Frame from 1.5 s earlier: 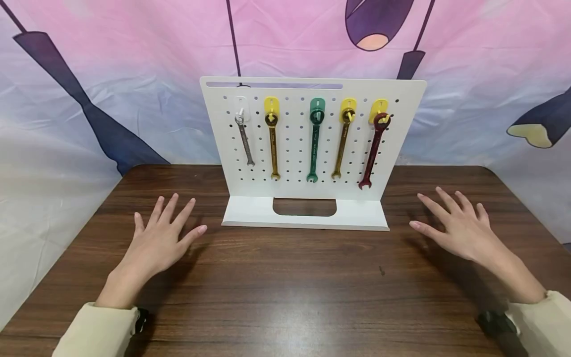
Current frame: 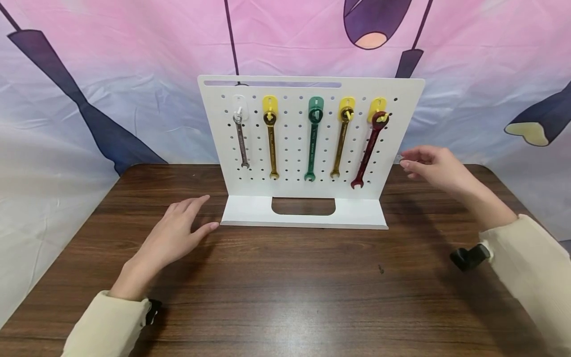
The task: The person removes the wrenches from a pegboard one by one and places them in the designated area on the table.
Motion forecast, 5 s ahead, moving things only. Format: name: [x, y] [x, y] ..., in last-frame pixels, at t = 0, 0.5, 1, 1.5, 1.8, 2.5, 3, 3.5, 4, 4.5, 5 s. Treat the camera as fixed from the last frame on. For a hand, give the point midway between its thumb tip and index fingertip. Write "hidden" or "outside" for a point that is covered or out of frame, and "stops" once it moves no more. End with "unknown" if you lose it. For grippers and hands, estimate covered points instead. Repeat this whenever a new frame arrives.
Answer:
left hand: [205, 209] [220, 210] [227, 208] [231, 199] [239, 192] [255, 182] [266, 178] [286, 171] [308, 168] [339, 155] [358, 148]
right hand: [395, 159] [390, 152] stops

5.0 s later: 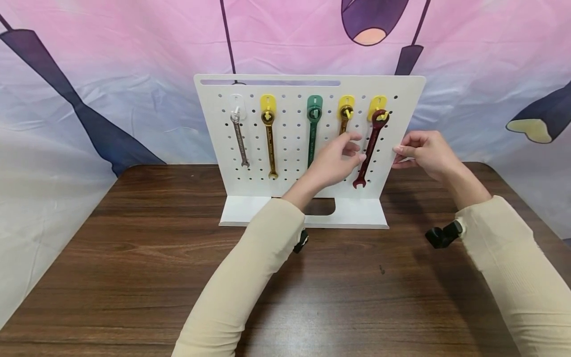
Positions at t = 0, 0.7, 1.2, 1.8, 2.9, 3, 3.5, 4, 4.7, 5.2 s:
red wrench: [369, 152] [370, 151] [370, 157] [375, 163] [386, 164] [386, 165] [382, 170] [362, 189] [341, 211] [330, 224]
left hand: [357, 146] [367, 140] [369, 145] [373, 147] [383, 144] [383, 144] [380, 152] [358, 170] [335, 191] [323, 202]

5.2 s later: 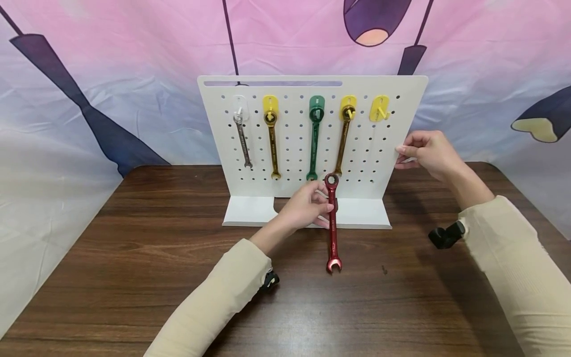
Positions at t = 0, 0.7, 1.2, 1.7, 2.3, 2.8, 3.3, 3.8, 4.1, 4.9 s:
red wrench: [333, 223] [317, 237] [309, 250] [310, 265] [307, 276] stops
left hand: [325, 201] [308, 215] [300, 227] [300, 242] [299, 252] [298, 254] [298, 254] [299, 253] [299, 243] [300, 209]

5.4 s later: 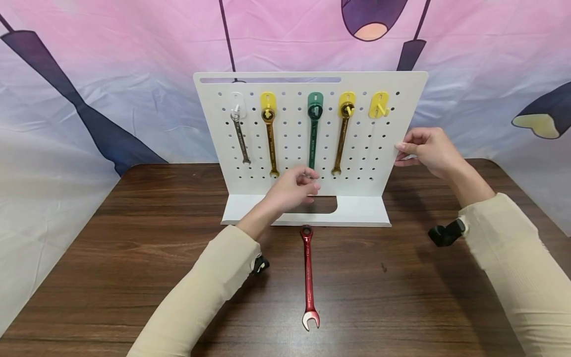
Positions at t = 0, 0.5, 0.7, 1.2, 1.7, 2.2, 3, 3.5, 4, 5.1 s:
gold wrench: [342, 140] [342, 140] [342, 140] [342, 140] [346, 140] [349, 143] [350, 154] [350, 157] [352, 160] [355, 157]
left hand: [312, 183] [325, 160] [331, 150] [335, 140] [339, 140] [341, 141] [345, 147] [344, 149] [347, 149] [349, 145]

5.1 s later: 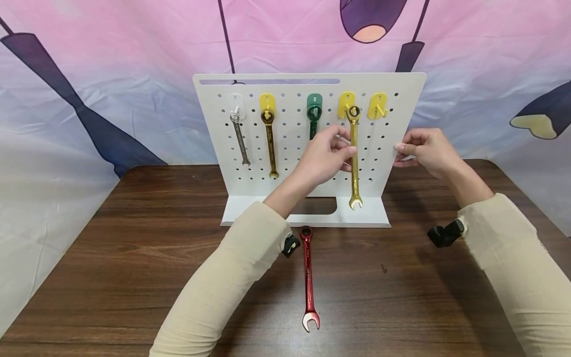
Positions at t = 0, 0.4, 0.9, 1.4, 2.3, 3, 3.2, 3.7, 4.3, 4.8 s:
gold wrench: [354, 158] [355, 159] [358, 158] [354, 158] [327, 193] [304, 219] [297, 226] [288, 242] [286, 256] [285, 264]
left hand: [348, 146] [349, 146] [351, 145] [348, 143] [320, 181] [296, 206] [291, 213] [280, 229] [279, 243] [278, 251]

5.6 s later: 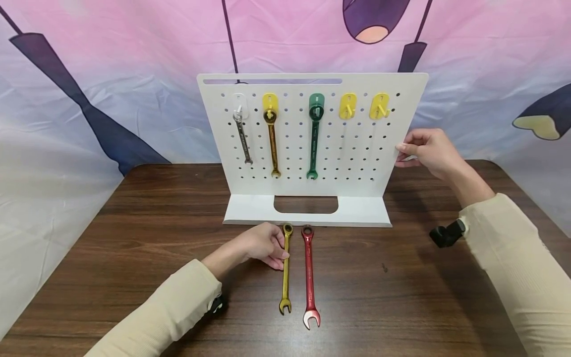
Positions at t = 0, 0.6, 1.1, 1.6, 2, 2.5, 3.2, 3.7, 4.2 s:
left hand: [279, 255] [274, 253] [274, 251] [275, 244] [276, 226] [282, 207] [292, 183] [298, 168] [303, 151]

